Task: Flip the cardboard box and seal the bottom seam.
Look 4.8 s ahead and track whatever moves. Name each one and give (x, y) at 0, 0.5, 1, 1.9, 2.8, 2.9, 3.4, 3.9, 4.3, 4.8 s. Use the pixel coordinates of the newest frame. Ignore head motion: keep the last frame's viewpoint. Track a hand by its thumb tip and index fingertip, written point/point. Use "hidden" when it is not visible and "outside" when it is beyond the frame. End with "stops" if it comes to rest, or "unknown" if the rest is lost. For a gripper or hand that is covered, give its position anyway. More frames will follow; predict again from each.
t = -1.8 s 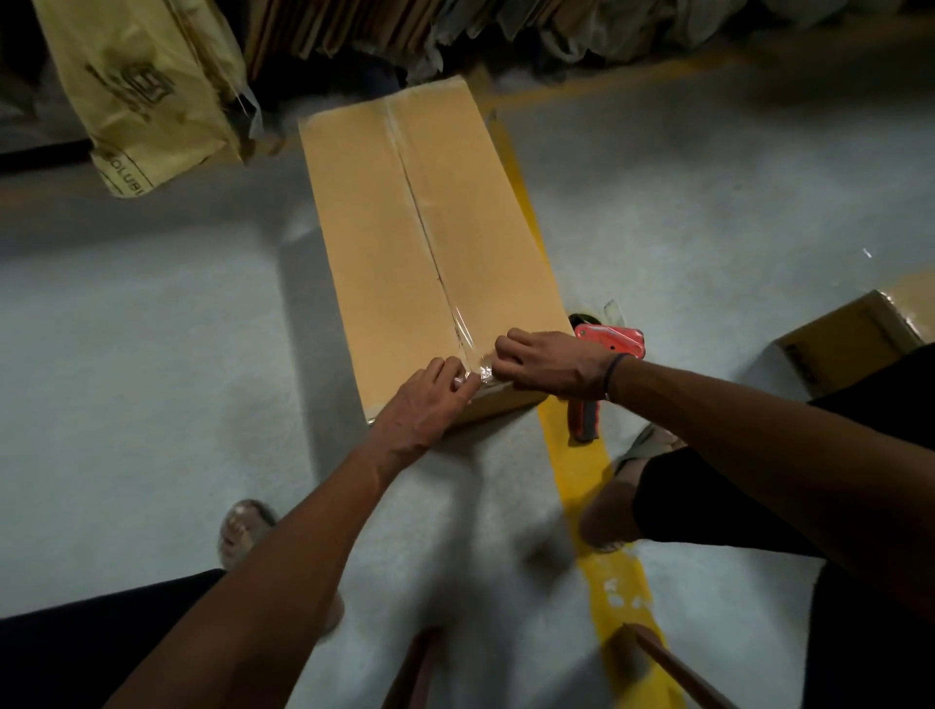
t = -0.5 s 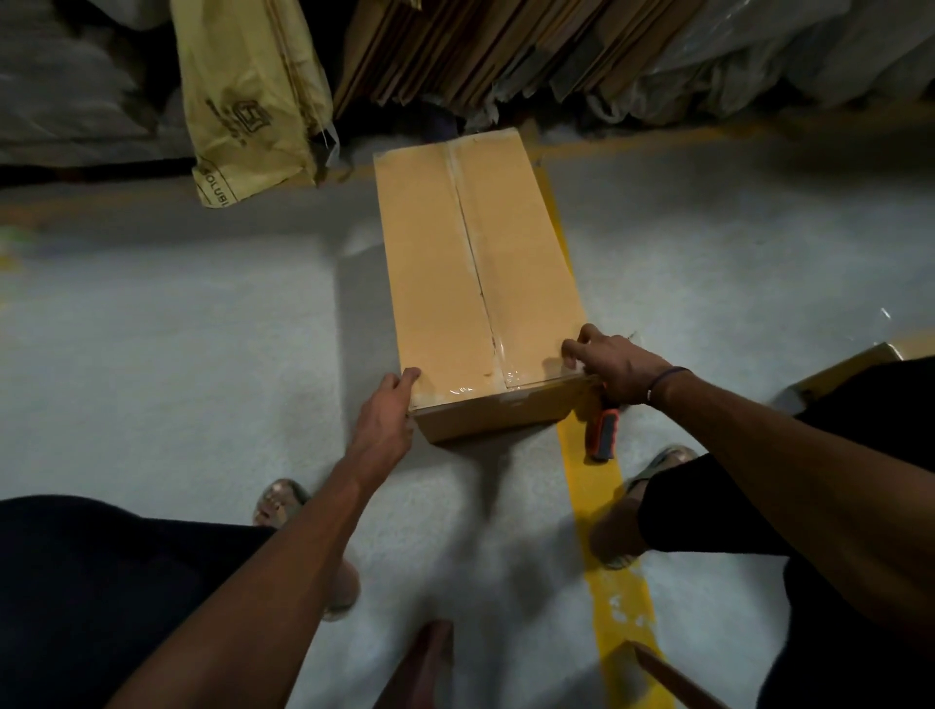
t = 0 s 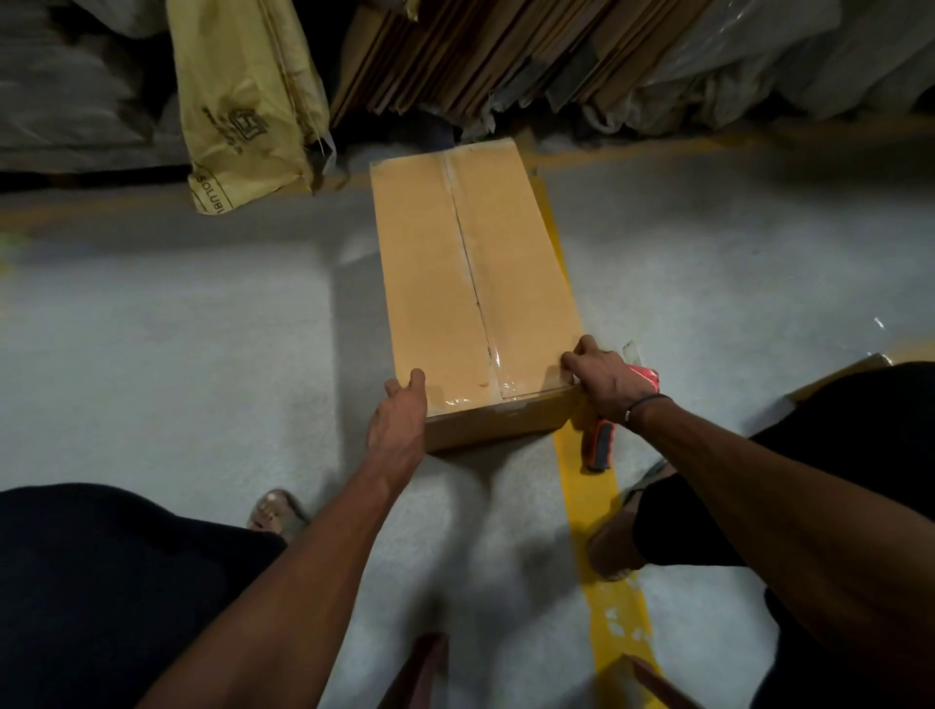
plain brown cardboard box: (473, 289) (475, 285) (443, 303) (410, 305) (413, 296) (416, 302) (457, 336) (501, 340) (506, 310) (515, 273)
red tape dispenser with clear tape roll: (617, 409) (617, 409) (617, 409) (617, 409) (617, 409) (617, 409) (617, 409) (617, 409) (617, 409) (654, 356)
left hand: (407, 427)/(415, 389) (481, 397)/(397, 400) (438, 425)/(418, 449) (287, 323)/(227, 327) (299, 341)/(236, 347) (305, 359)/(239, 366) (416, 461)/(356, 480) (452, 483)/(433, 477) (414, 456)/(418, 403) (501, 364)/(506, 361)
right hand: (578, 379)/(571, 377) (506, 380)/(581, 347) (530, 371)/(577, 317) (517, 330)/(555, 274) (538, 306)/(559, 345) (537, 333)/(554, 361) (478, 415)/(495, 398) (525, 489)/(532, 458) (564, 428)/(569, 411) (616, 389)/(609, 389)

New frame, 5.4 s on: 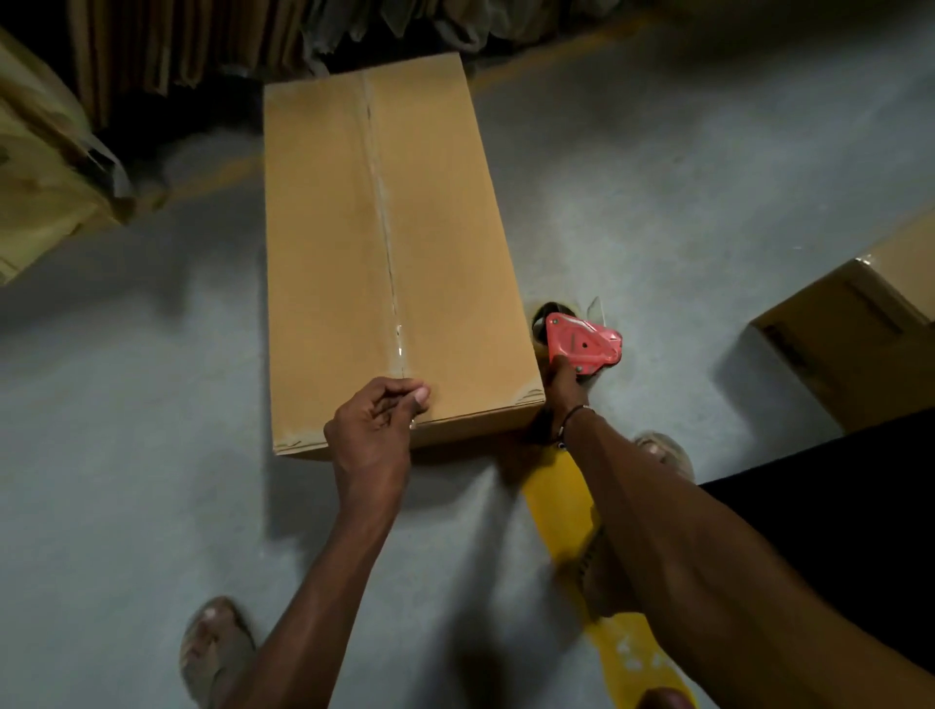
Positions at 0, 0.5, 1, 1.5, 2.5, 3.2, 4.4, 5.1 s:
red tape dispenser with clear tape roll: (580, 344) (632, 307) (412, 255) outside (207, 524) (341, 429) (355, 416) (529, 373)
left hand: (422, 393)/(422, 387) (386, 398)/(390, 409) (206, 469)/(266, 488) (39, 519)/(238, 509) (199, 524)/(211, 493) (248, 443)/(255, 462) (291, 428)/(281, 423) (310, 422)/(273, 415)
right hand: (553, 352)/(547, 376) (665, 312)/(601, 340) (603, 205)/(539, 384) (336, 379)/(253, 636) (335, 439)/(412, 549) (419, 359)/(474, 438) (415, 357)/(468, 413) (584, 317)/(627, 392)

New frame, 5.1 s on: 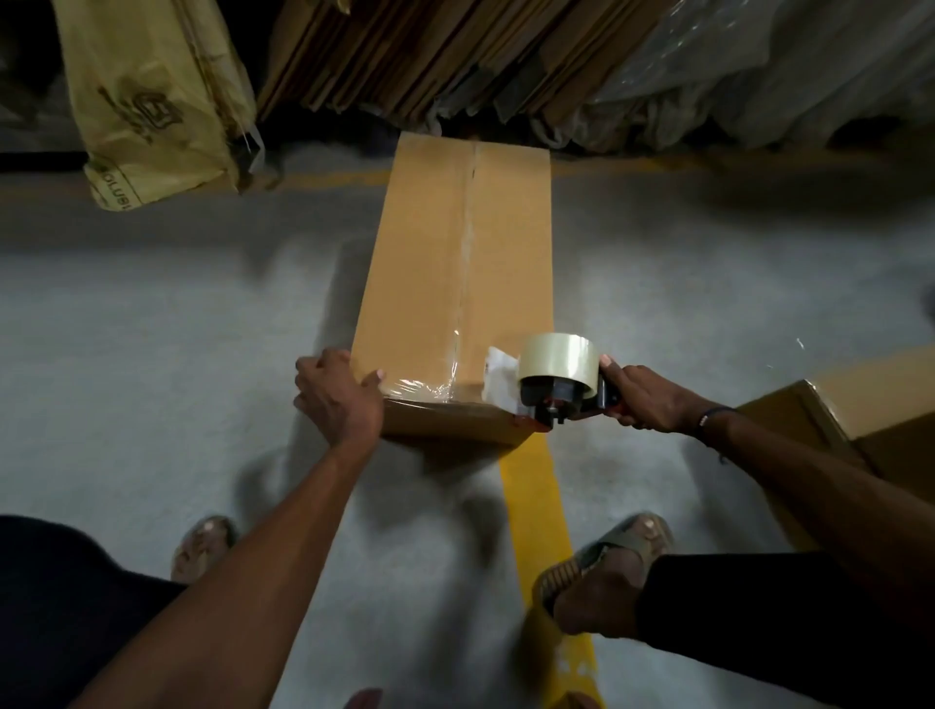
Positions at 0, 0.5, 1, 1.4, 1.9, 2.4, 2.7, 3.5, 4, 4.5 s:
red tape dispenser with clear tape roll: (555, 380) (551, 385) (590, 397) (590, 403) (603, 398) (605, 392) (591, 412) (585, 449) stops
left hand: (378, 378)/(353, 365) (490, 393)/(493, 393) (557, 345)/(528, 380) (647, 375)/(541, 359) (642, 374)/(546, 360) (554, 391)/(537, 387) (545, 391)/(537, 388) (525, 403)/(512, 396) (472, 409)/(500, 391) (380, 407)/(393, 357)
right hand: (601, 354)/(618, 415) (605, 358)/(622, 418) (643, 371)/(657, 431) (635, 371)/(645, 432) (651, 371)/(657, 431) (620, 428)/(626, 439) (588, 457)/(593, 467) (560, 372)/(568, 376) (509, 407)/(511, 393) (526, 414)/(516, 399)

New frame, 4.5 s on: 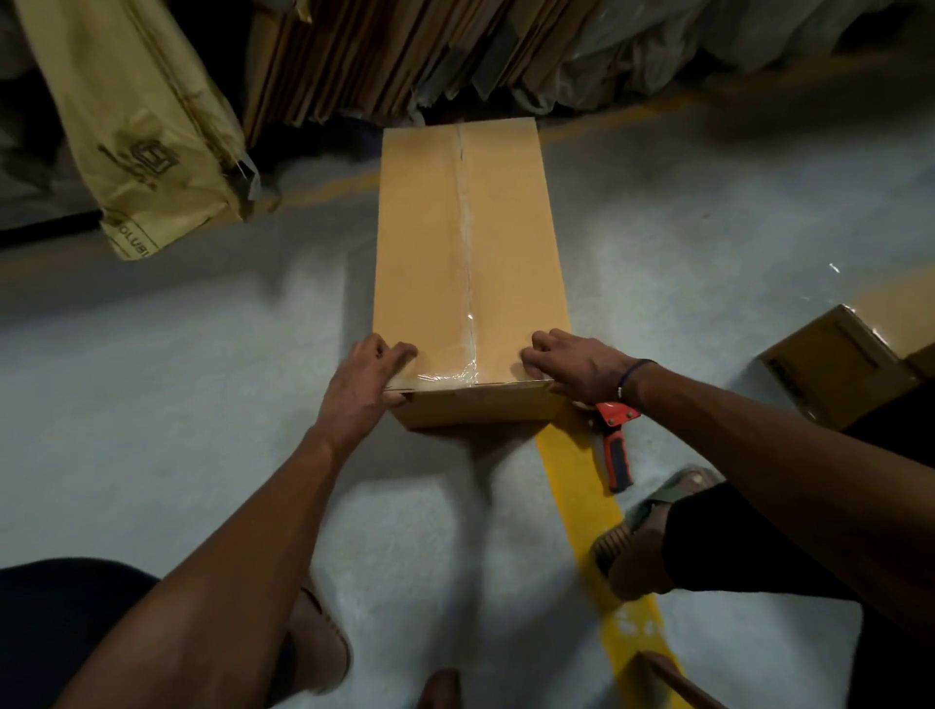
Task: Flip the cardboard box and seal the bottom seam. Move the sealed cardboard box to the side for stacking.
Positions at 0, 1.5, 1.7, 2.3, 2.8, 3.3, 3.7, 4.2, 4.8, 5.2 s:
plain brown cardboard box: (467, 270) (467, 270) (467, 270) (467, 270) (469, 271) (469, 280) (464, 296) (463, 241) outside outside
left hand: (407, 401)/(411, 351) (448, 386)/(366, 351) (462, 369)/(370, 360) (397, 374)/(380, 373) (413, 284)/(391, 296) (414, 267)/(393, 266) (406, 306)/(366, 295) (384, 281)/(330, 259) outside unknown
right hand: (551, 385)/(538, 372) (517, 384)/(537, 340) (482, 368)/(567, 320) (519, 367)/(562, 331) (522, 268)/(549, 279) (533, 245)/(541, 245) (528, 265)/(545, 256) (570, 219)/(572, 192) unknown

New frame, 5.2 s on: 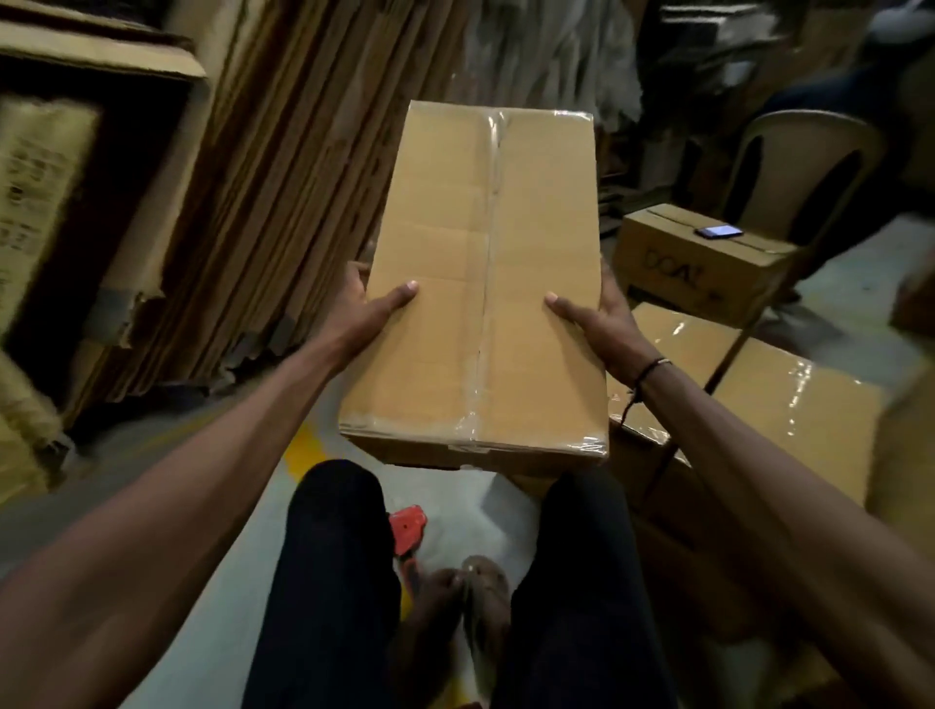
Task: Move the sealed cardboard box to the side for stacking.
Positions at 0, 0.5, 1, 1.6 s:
plain brown cardboard box: (484, 285) (658, 289) (834, 359) (852, 383)
left hand: (416, 283)/(379, 274) (588, 254)/(573, 244) (750, 312)/(746, 301) (784, 322)/(772, 312)
right hand: (550, 299)/(583, 257) (732, 275)/(762, 256) (921, 345)/outside outside

